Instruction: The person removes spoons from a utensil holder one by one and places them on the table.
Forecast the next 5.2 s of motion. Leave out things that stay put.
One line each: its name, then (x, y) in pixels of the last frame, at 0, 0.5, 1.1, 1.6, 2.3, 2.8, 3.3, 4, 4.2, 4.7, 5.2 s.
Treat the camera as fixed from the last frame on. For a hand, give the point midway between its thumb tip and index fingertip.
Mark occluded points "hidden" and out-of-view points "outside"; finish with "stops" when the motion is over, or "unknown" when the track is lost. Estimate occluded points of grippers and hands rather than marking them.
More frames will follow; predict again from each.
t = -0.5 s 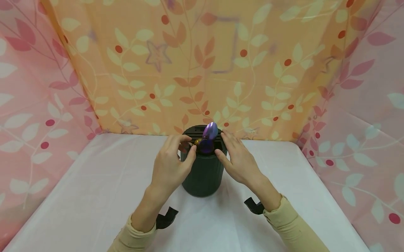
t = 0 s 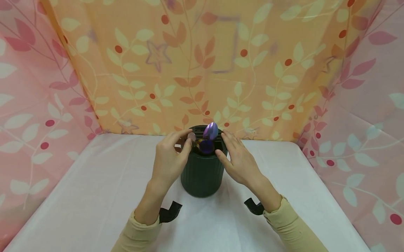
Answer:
silver spoon with black handle: (192, 138) (193, 139) (183, 124) (166, 116) (134, 125) (111, 151) (86, 174) (82, 179) stops
left hand: (190, 137) (188, 133) (173, 115) (144, 94) (118, 100) (112, 124) (96, 146) (88, 156) stops

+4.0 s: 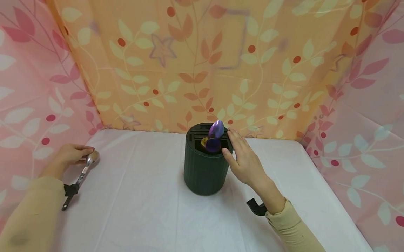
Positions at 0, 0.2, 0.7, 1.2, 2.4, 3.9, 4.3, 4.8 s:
silver spoon with black handle: (83, 175) (85, 174) (85, 175) (84, 176) hidden (90, 183) stops
left hand: (90, 152) (91, 153) (89, 154) (88, 154) (123, 119) (202, 142) (205, 142) (202, 135)

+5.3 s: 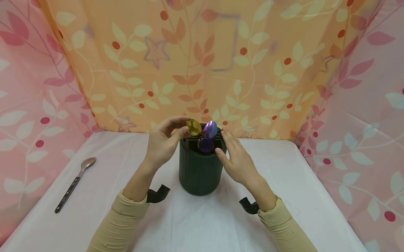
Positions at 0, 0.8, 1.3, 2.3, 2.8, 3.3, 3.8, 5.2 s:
gold spoon: (195, 130) (178, 122) (161, 117) (117, 128) (104, 155) (90, 176) (91, 179) (93, 179)
left hand: (187, 126) (160, 111) (135, 104) (100, 111) (101, 131) (98, 150) (100, 155) (100, 160)

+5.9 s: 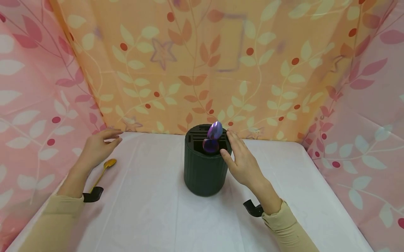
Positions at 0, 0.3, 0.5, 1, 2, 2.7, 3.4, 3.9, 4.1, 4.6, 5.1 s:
dark purple spoon: (210, 146) (210, 146) (210, 146) (210, 146) (210, 146) (211, 146) (206, 139) (191, 131) (185, 131) (164, 125) (140, 115)
left hand: (119, 135) (132, 128) (140, 126) (176, 131) (212, 147) (209, 143) (202, 136) (182, 127) (172, 123) (142, 109) (114, 101)

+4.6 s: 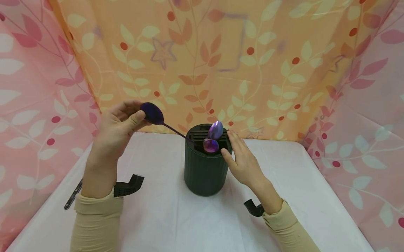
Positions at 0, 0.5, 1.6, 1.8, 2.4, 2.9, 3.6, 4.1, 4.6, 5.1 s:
dark purple spoon: (165, 125) (141, 114) (114, 167) (113, 175) (114, 179) stops
left hand: (143, 109) (115, 100) (116, 141) (118, 148) (120, 153) (121, 156) (119, 157) (124, 150) (138, 131) (165, 123)

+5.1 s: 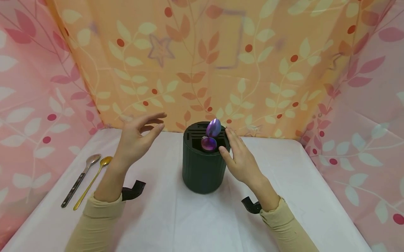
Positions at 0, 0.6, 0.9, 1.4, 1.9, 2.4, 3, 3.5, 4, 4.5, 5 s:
iridescent rainbow spoon: (208, 143) (208, 143) (208, 143) (212, 144) (208, 139) (199, 128) (187, 124) (162, 117) (134, 115) (134, 142) (128, 170)
left hand: (162, 121) (197, 136) (204, 141) (209, 143) (204, 137) (192, 126) (171, 114) (136, 103) (108, 99) (121, 120) (130, 143)

